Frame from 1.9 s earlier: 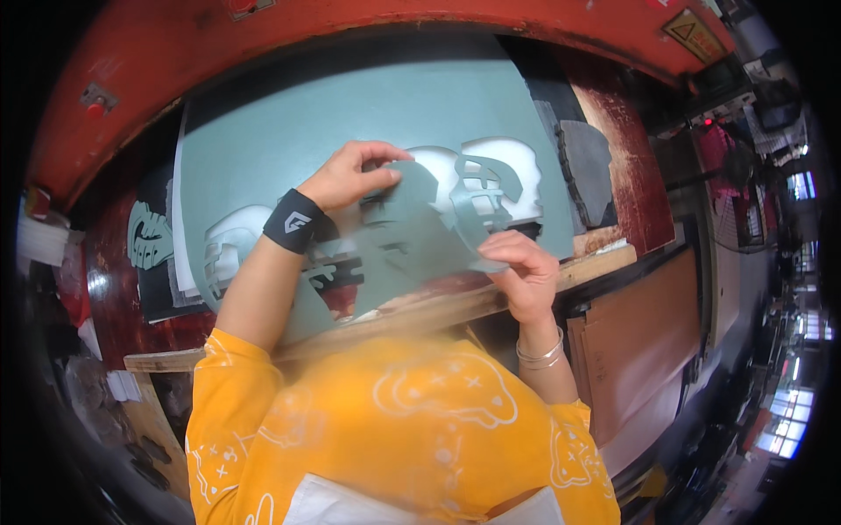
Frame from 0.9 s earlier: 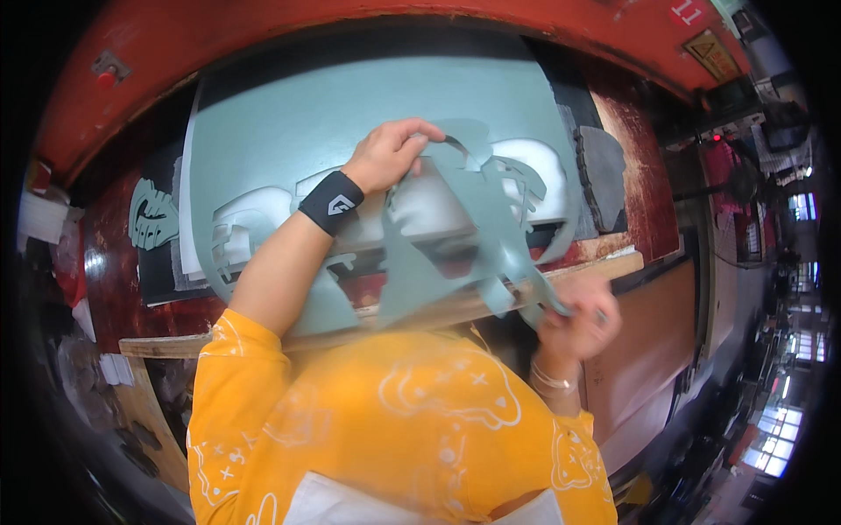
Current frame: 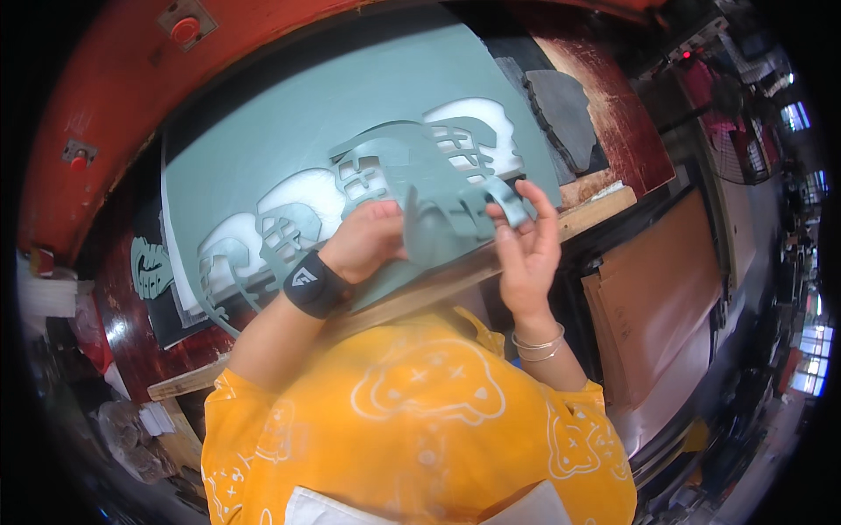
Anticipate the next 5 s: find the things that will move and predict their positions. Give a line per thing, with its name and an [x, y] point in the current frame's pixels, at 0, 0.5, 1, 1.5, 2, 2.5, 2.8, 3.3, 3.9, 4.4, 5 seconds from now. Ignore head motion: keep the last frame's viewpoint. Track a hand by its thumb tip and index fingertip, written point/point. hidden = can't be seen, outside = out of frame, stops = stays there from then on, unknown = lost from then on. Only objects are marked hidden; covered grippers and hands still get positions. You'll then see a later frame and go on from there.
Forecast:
green die-cut leather piece with slots: [440, 220] [413, 204] [413, 207] [433, 196] [432, 174] [427, 182] [434, 186] [428, 194] [415, 226] [434, 205] [430, 218]
left hand: [413, 214]/[420, 210] [413, 224]/[421, 222] [417, 220]/[418, 237] [375, 217]/[385, 237] [440, 194]/[435, 221] [431, 208]/[428, 228] [427, 222]/[419, 243] [382, 167]/[401, 164] [386, 165]/[398, 162] [374, 166]/[386, 155] [397, 184]/[392, 162]
right hand: [503, 228]/[530, 180] [434, 225]/[434, 215] [426, 212]/[440, 207] [479, 127]/[483, 130] [459, 192]/[455, 197] [454, 163]/[458, 178] [457, 156]/[463, 172] [436, 249]/[450, 237] [411, 182]/[430, 156] [477, 149]/[496, 154] [437, 158]/[452, 169]

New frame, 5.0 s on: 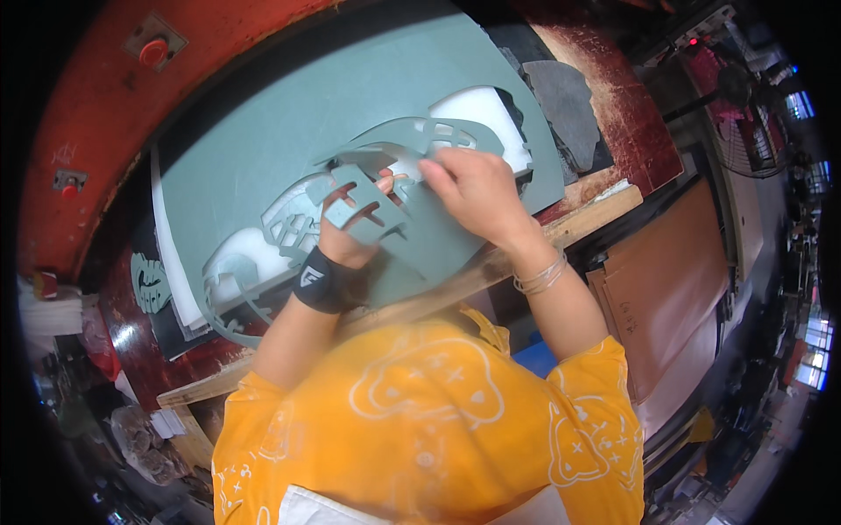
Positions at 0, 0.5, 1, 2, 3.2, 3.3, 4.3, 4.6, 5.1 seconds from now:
green die-cut leather piece with slots: [420, 230] [424, 225] [424, 230] [414, 238] [408, 178] [408, 179] [443, 191] [444, 192] [393, 177]
left hand: [385, 194]/[379, 170] [401, 203]/[407, 174] [409, 204]/[415, 192] [386, 225]/[388, 203] [407, 188]/[397, 216] [406, 190]/[396, 218] [417, 202]/[433, 217] [417, 213]/[427, 222] [384, 199]/[378, 214]
right hand: [425, 167]/[442, 176] [457, 161]/[471, 179] [451, 144]/[465, 164] [418, 165]/[429, 169] [433, 177]/[452, 179] [435, 172]/[454, 176] [451, 218]/[457, 206] [417, 268]/[445, 230] [413, 229]/[432, 214]

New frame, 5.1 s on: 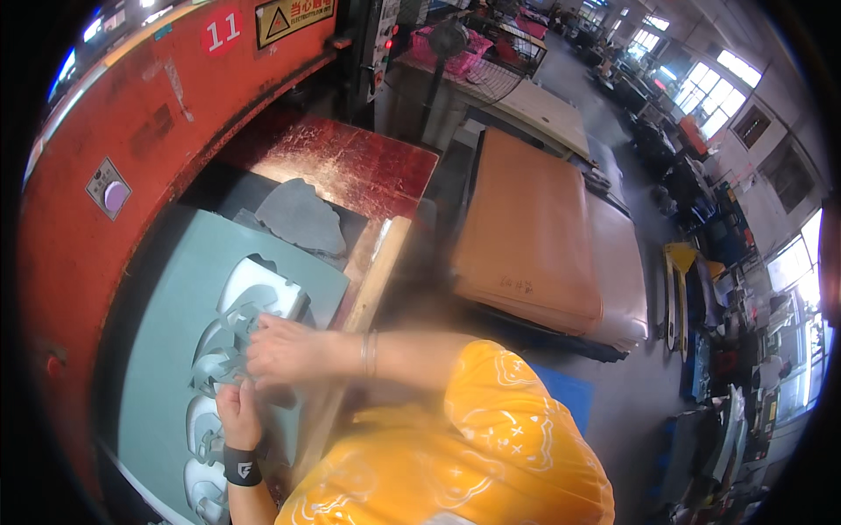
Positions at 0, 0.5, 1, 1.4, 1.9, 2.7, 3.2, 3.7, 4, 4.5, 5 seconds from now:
green die-cut leather piece with slots: [236, 365] [244, 397] [289, 352] [283, 364] [280, 372] [256, 363] [274, 361] stops
left hand: [246, 382]/[253, 393] [222, 448]/[230, 456] [248, 357]/[264, 361] [256, 357]/[260, 367] [249, 348]/[253, 359] [259, 413]/[254, 401] [242, 343]/[239, 339] [260, 363]/[257, 360] [262, 378]/[258, 373] [257, 347]/[255, 340] [259, 357]/[256, 345]
right hand: [269, 389]/[274, 370] [271, 330]/[283, 321] [313, 434]/[310, 423] [313, 311]/[303, 288] [233, 331]/[263, 322] [215, 305]/[239, 302] [232, 312]/[250, 316] [231, 302]/[252, 303] [231, 300]/[254, 302] [229, 311]/[259, 312] [243, 308]/[256, 308]

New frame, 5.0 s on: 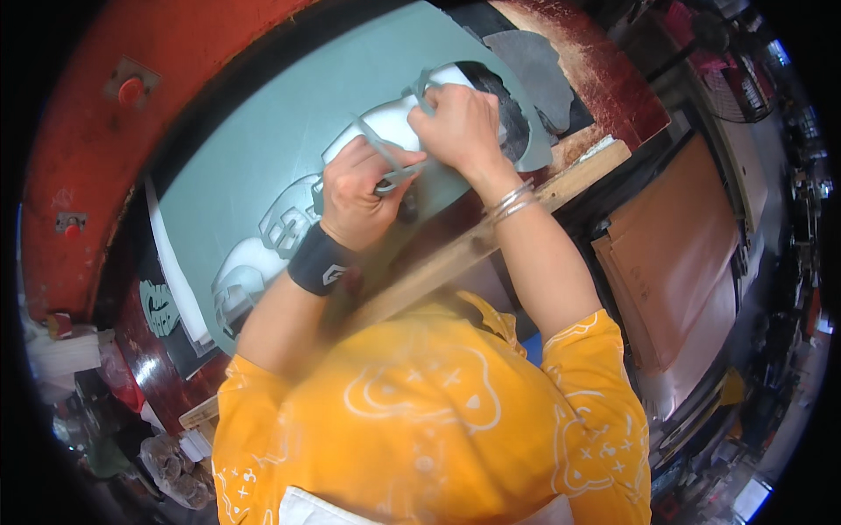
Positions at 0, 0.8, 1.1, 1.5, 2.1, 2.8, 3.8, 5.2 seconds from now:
green die-cut leather piece with slots: [431, 186] [425, 173] [437, 169] [423, 169] [417, 187] [415, 184] [442, 137] [431, 183]
large green leather sheet: [289, 112] [289, 112] [289, 112] [278, 114] [280, 108] [290, 115] [272, 120] [272, 120]
left hand: [412, 172]/[420, 158] [405, 179]/[412, 185] [423, 199]/[427, 173] [410, 206]/[413, 182] [397, 218]/[403, 209] [397, 230]/[389, 227] [439, 183]/[432, 180] [418, 212]/[386, 226]
right hand: [421, 113]/[433, 122] [451, 104]/[472, 111] [427, 227]/[426, 200] [420, 204]/[414, 177] [412, 227]/[407, 201] [427, 230]/[423, 206] unknown

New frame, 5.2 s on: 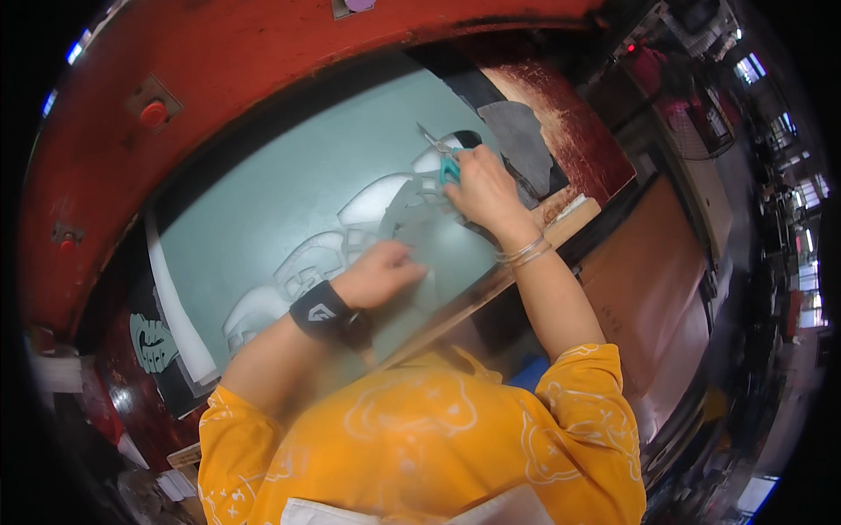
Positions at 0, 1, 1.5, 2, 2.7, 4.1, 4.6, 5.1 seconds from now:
green die-cut leather piece with slots: [436, 243] [435, 253] [429, 245] [418, 247] [415, 254] [441, 243] [437, 255] [435, 257]
teal-handled scissors: [445, 157] [452, 336] [439, 306] [441, 301] [453, 301] [445, 328] [442, 334] [436, 335]
left hand: [425, 268]/[397, 280] [416, 268]/[423, 272] [416, 280]/[425, 279] [412, 284]/[420, 287] [410, 293]/[388, 296] [431, 234]/[427, 233] [432, 262]/[422, 254] [426, 256]/[420, 253]
right hand: [451, 186]/[462, 161] [456, 372]/[444, 352] [446, 345]/[429, 319] [480, 320]/[438, 315] [492, 334]/[448, 306] [419, 351]/[426, 314] [430, 331]/[417, 314] [425, 328]/[412, 310]

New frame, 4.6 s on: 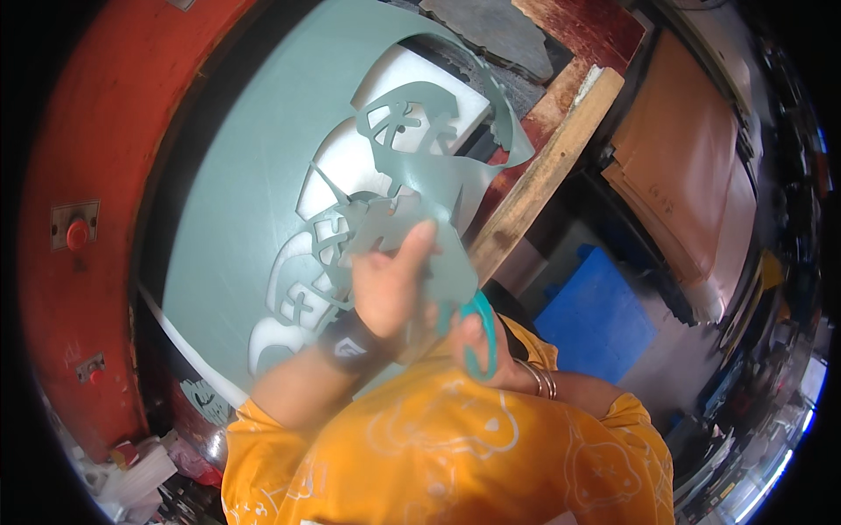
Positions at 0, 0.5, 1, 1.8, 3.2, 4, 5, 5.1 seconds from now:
green die-cut leather piece with slots: [431, 210] [431, 210] [427, 218] [424, 218] [404, 217] [400, 219] [408, 230] [409, 227]
teal-handled scissors: [470, 308] [463, 316] [465, 315] [462, 319] [464, 268] [460, 255] [419, 60] [409, 73]
left hand: [427, 225]/[414, 213] [417, 217]/[413, 208] [408, 216]/[424, 236] [406, 216]/[427, 240] [409, 253]/[410, 224] [414, 260]/[416, 222] [405, 242]/[413, 245] [405, 241]/[415, 247]
right hand: [453, 316]/[435, 288] [444, 319]/[425, 289] [442, 313]/[425, 298] [431, 323]/[429, 289] [477, 313]/[459, 281] [510, 269]/[464, 265] [473, 88]/[448, 28] [463, 88]/[434, 24]

